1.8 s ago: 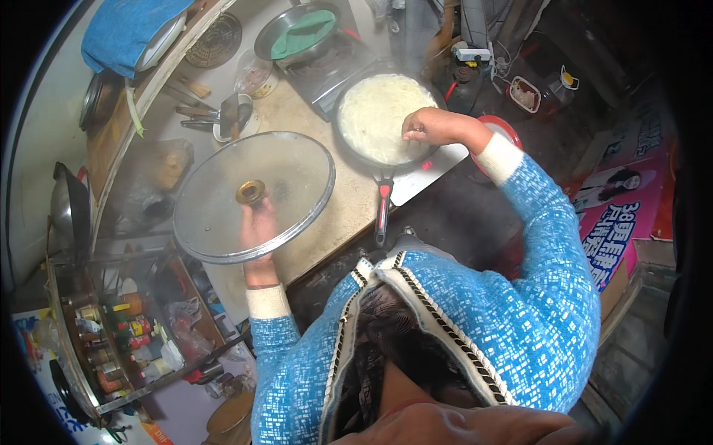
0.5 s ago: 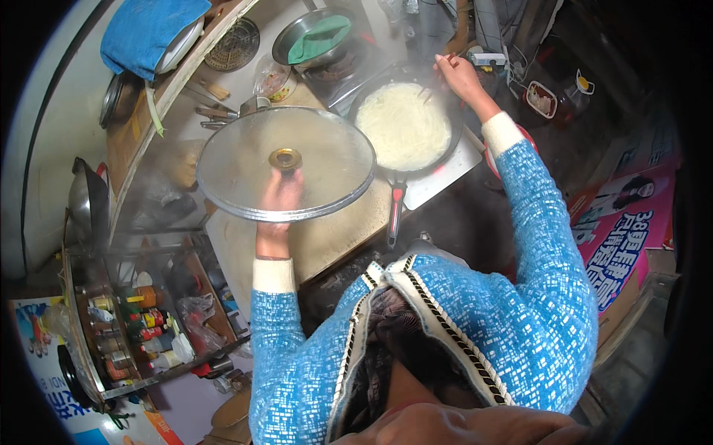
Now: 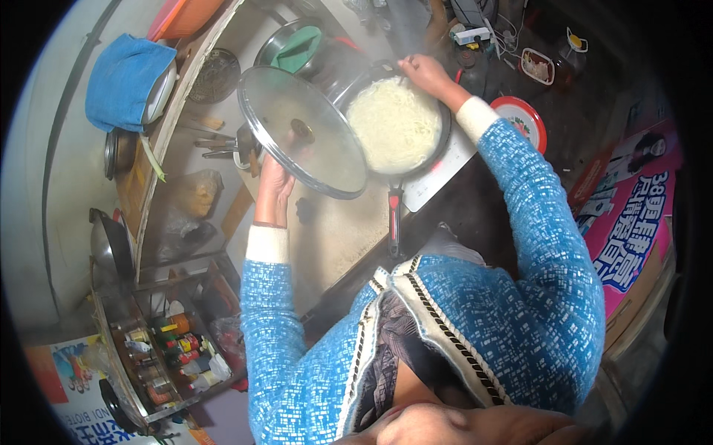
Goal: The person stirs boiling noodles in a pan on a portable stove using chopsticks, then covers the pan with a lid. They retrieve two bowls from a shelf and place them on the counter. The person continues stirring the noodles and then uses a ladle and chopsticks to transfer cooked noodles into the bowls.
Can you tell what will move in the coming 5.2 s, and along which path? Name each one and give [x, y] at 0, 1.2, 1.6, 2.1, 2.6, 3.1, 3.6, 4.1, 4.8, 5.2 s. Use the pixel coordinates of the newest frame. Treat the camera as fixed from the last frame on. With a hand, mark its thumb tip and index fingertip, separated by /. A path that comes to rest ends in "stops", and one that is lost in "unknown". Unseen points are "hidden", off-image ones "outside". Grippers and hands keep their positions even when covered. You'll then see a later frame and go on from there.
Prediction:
glass pan lid with knob: [302, 132] [304, 115] [290, 117] [299, 119] [300, 119] [293, 120] [291, 123] [284, 128] [273, 136] [276, 137]
pair of reddish-brown chopsticks: [402, 75] [384, 94] [379, 99] [407, 74] [434, 88] [418, 135] [402, 141] [388, 125] [351, 111] [348, 89]
left hand: [290, 133]/[295, 127] [296, 112]/[299, 110] [284, 112]/[291, 113] [289, 113]/[298, 115] [289, 115]/[299, 117] [282, 119]/[293, 116] [280, 119]/[292, 119] [281, 126]/[289, 127] [271, 135]/[278, 134] [276, 138]/[281, 135]
right hand: [398, 62]/[408, 72] [365, 68]/[378, 80] [360, 84]/[374, 95] [396, 53]/[403, 66] [423, 65]/[433, 76] [417, 132]/[416, 132] [407, 148]/[407, 147] [386, 123]/[389, 123] [345, 105]/[352, 110] [337, 85]/[348, 85]

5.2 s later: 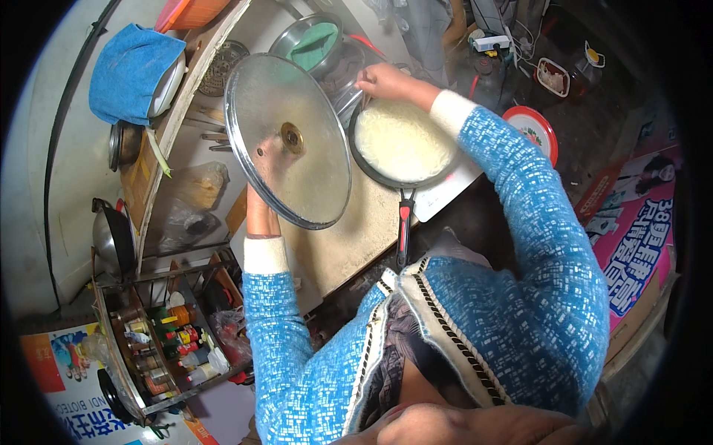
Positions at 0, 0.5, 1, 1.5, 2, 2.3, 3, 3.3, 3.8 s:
pair of reddish-brown chopsticks: [364, 92] [391, 85] [414, 93] [430, 85] [456, 117] [444, 102] [422, 87] [385, 77] [402, 101]
right hand: [354, 88]/[364, 88] [378, 82]/[391, 83] [401, 76]/[410, 83] [425, 61]/[431, 73] [446, 94]/[456, 105] [445, 79]/[446, 88] [409, 74]/[420, 85] [372, 61]/[385, 72] [384, 92]/[398, 101]

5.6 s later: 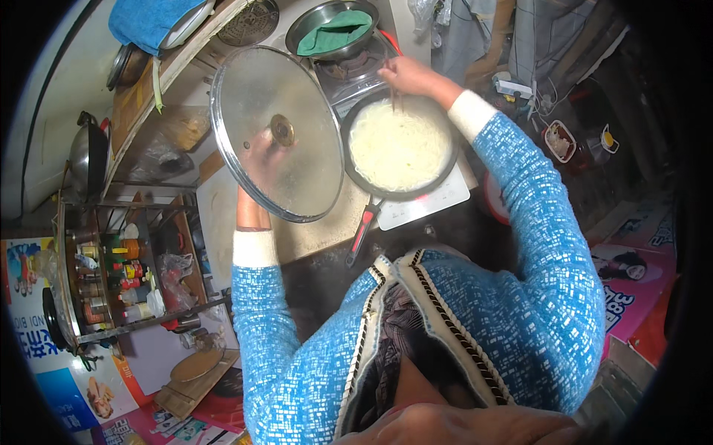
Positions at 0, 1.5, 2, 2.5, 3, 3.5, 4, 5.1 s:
pair of reddish-brown chopsticks: [394, 91] [378, 106] [388, 104] [395, 118] [402, 123] [409, 133] [425, 126] [407, 131]
left hand: [277, 134]/[282, 134] [285, 138]/[285, 136] [276, 139]/[283, 136] [275, 138]/[282, 136] [269, 129]/[285, 131] [268, 136]/[283, 135] [290, 144]/[285, 139] [284, 138]/[289, 135]
right hand: [383, 80]/[389, 82] [364, 103]/[374, 104] [369, 89]/[383, 95] [373, 104]/[382, 104] [389, 115]/[393, 118] [412, 121]/[410, 127] [420, 116]/[416, 120] [408, 122]/[405, 128]

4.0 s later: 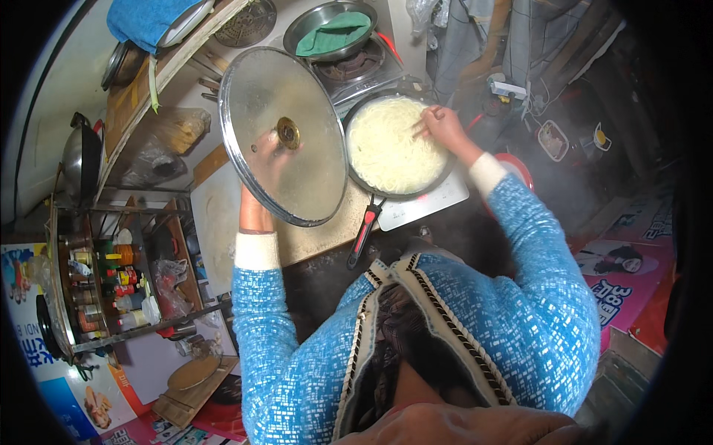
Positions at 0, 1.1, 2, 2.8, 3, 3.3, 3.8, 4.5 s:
pair of reddish-brown chopsticks: [424, 127] [407, 131] [441, 136] [391, 178] [394, 160] [371, 153] [376, 126] [382, 94]
left hand: [292, 143]/[288, 138] [286, 138]/[291, 134] [301, 140]/[295, 131] [292, 136]/[291, 132] [290, 135]/[291, 132] [274, 132]/[286, 131] [269, 141]/[280, 134] [285, 141]/[289, 138]
right hand: [419, 116]/[415, 121] [407, 123]/[404, 128] [440, 120]/[440, 126] [396, 175]/[395, 174] [394, 157]/[398, 159] [372, 144]/[375, 148] [366, 123]/[374, 126] [373, 85]/[383, 92]

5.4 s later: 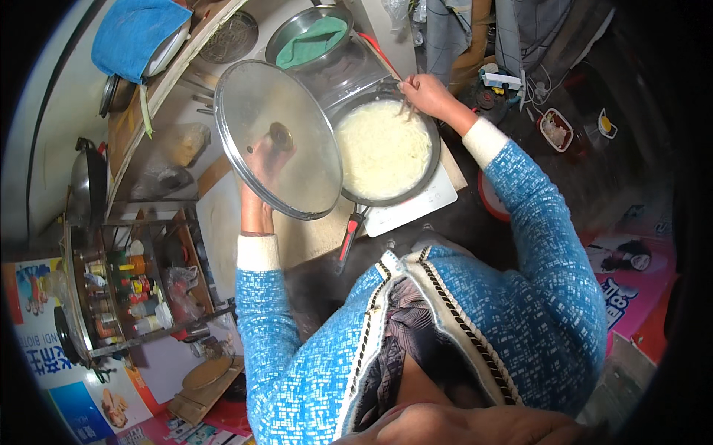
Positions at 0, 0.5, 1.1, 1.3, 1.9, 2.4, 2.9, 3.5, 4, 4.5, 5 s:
pair of reddish-brown chopsticks: [408, 103] [430, 134] [407, 138] [394, 171] [369, 151] [371, 106] [378, 91] [400, 125] [412, 143] [383, 179] [363, 167]
left hand: [280, 140]/[281, 137] [283, 131]/[287, 129] [274, 128]/[286, 128] [271, 129]/[284, 130] [259, 135]/[273, 134] [258, 143]/[268, 142] [257, 142]/[270, 139] [275, 142]/[278, 137] [279, 142]/[280, 140] [278, 142]/[281, 143] [263, 146]/[270, 143]
right hand: [399, 87]/[406, 96] [421, 113]/[425, 124] [413, 123]/[411, 136] [394, 159]/[396, 168] [364, 143]/[370, 146] [360, 105]/[370, 106] [372, 90]/[382, 96] [397, 109]/[403, 118] [407, 130]/[411, 138] [387, 171]/[385, 173] [367, 162]/[368, 162]

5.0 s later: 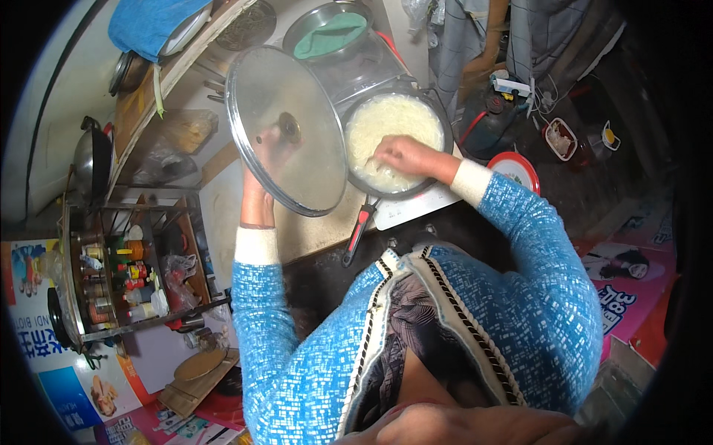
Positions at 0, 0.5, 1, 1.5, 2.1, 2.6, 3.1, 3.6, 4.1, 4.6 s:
glass pan lid with knob: [286, 130] [282, 134] [284, 135] [293, 130] [297, 125] [289, 128] [315, 112] [389, 139] [397, 139] [395, 141]
pair of reddish-brown chopsticks: [377, 160] [385, 121] [396, 98] [431, 116] [415, 127] [414, 115] [444, 140] [515, 159] [503, 185] [470, 171]
left hand: [279, 131]/[285, 129] [291, 138]/[288, 136] [288, 135]/[290, 135] [295, 135]/[291, 129] [279, 125]/[291, 123] [279, 130]/[283, 129] [295, 107]/[305, 101] [377, 127]/[373, 119] [398, 135]/[388, 126] [401, 138]/[394, 118]
right hand: [381, 155]/[381, 155] [372, 113]/[381, 114] [391, 92]/[397, 96] [421, 108]/[427, 112] [412, 119]/[412, 124] [412, 106]/[413, 106] [455, 146]/[447, 144] [535, 181]/[529, 165] [522, 210]/[514, 197] [490, 183]/[482, 178]

